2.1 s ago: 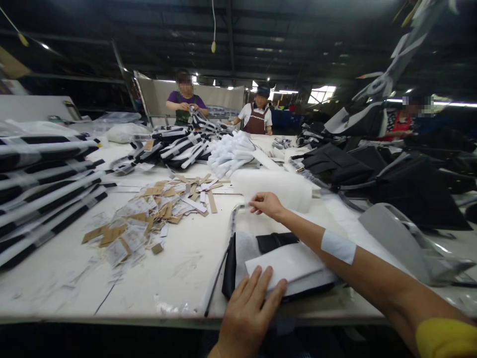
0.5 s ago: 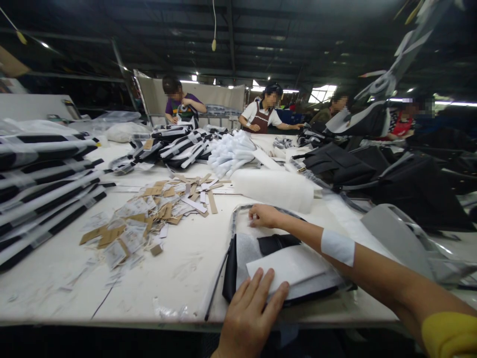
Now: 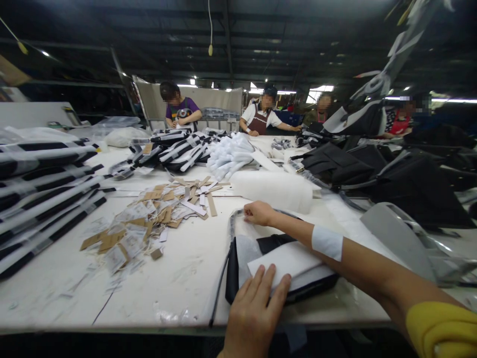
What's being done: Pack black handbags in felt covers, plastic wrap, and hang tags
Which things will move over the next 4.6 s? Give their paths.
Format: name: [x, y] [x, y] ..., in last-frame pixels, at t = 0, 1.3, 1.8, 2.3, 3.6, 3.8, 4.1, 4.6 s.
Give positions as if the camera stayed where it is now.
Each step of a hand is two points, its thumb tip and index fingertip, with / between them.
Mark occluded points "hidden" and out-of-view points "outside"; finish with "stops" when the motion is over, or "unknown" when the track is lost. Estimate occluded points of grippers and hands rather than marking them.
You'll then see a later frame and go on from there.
black handbag in white felt cover: [282, 264] [297, 264] [297, 264] [297, 266] [300, 266] [298, 263] [296, 261] [296, 267]
clear plastic wrap strip: hidden [289, 346] [289, 346] [289, 346] outside outside outside outside
left hand: [276, 287]/[289, 270] [281, 299]/[284, 275] [281, 304]/[284, 280] [272, 300]/[276, 281] [267, 300]/[281, 283] [266, 297]/[280, 280] [266, 293]/[277, 277] [263, 291]/[276, 275]
right hand: [247, 211]/[246, 209] [269, 264]/[262, 268] [284, 277]/[268, 274] [287, 295]/[274, 288] outside/[279, 347] [293, 352]/[275, 345] outside outside

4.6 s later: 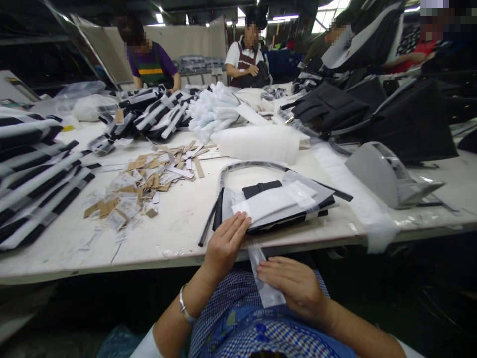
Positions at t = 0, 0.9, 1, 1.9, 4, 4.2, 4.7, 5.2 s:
black handbag in white felt cover: [271, 205] [265, 203] [264, 202] [258, 207] [264, 203] [264, 204] stops
clear plastic wrap strip: [264, 276] [245, 219] [244, 218] [245, 210] [246, 207] [243, 210] [238, 209] [237, 212]
right hand: [280, 275]/[260, 270] [248, 203]/[244, 207] [245, 205]/[245, 206] [257, 185]/[258, 181] [438, 206]/[428, 203] [378, 209]/[368, 208] [252, 208]/[256, 209] [248, 209]/[245, 208]

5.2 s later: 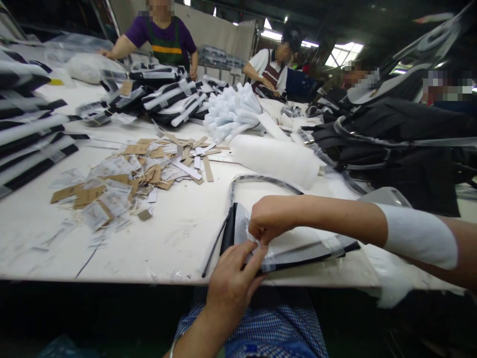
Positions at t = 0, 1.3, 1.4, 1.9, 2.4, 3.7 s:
black handbag in white felt cover: [287, 243] [279, 234] [278, 232] [276, 236] [268, 236] [282, 206]
clear plastic wrap strip: [257, 244] [254, 231] [254, 230] [256, 234] [254, 237] hidden
left hand: [262, 261]/[265, 240] [261, 261]/[268, 244] [260, 261]/[268, 244] [263, 260]/[267, 242] [260, 261]/[267, 244] [244, 207]/[236, 182]
right hand: [265, 238]/[260, 235] [246, 203]/[246, 201] [248, 205]/[241, 197] [250, 222]/[240, 199] [245, 206]/[242, 199] [340, 205]/[342, 186]

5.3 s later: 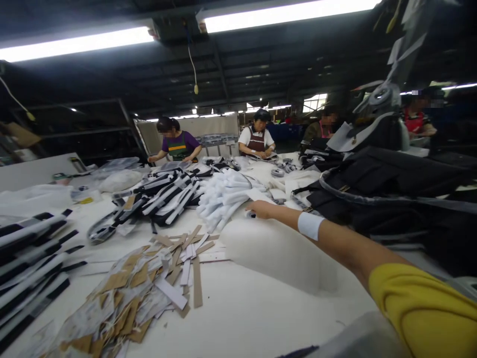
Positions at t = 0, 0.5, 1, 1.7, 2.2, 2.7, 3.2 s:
black handbag in white felt cover: [350, 346] [350, 346] [350, 346] outside outside outside outside
coiled wrapped shoulder strap: hidden [252, 206] [290, 189] outside outside outside hidden
right hand: [248, 207]/[247, 203] [248, 206]/[248, 200] [293, 175]/[293, 160] outside outside outside outside

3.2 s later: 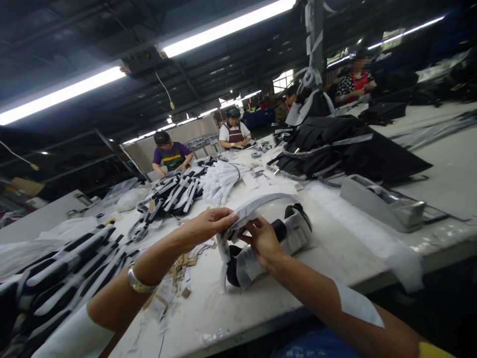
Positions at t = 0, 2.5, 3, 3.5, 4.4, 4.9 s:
black handbag in white felt cover: [267, 247] hidden hidden hidden [257, 261] [255, 260]
coiled wrapped shoulder strap: [238, 229] hidden hidden hidden [250, 224] [249, 225]
brown and white cardboard strip: hidden hidden hidden [355, 189] [265, 228] [275, 233]
right hand: [242, 210]/[243, 209] [447, 206]/[453, 204] [461, 202]/[462, 206] [371, 191]/[363, 182] [270, 225]/[261, 225] [259, 213]/[258, 221]

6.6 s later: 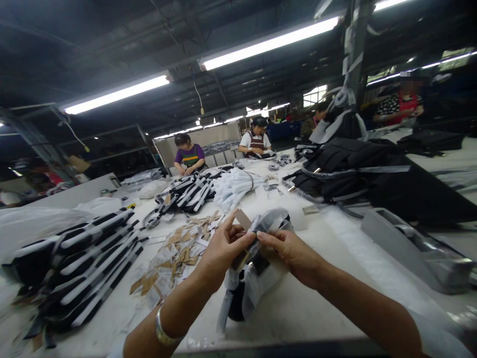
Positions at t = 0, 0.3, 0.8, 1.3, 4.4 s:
black handbag in white felt cover: [252, 278] [251, 279] [251, 281] [254, 280] [278, 248]
coiled wrapped shoulder strap: [250, 251] [251, 248] hidden hidden [258, 229]
left hand: [257, 225]/[243, 203] [255, 225]/[251, 217] [257, 230]/[252, 221] [256, 235]/[261, 231] [252, 222]/[245, 216]
right hand: [260, 226]/[249, 232] [267, 225]/[256, 229] [264, 234]/[255, 229] [265, 233]/[258, 225] outside

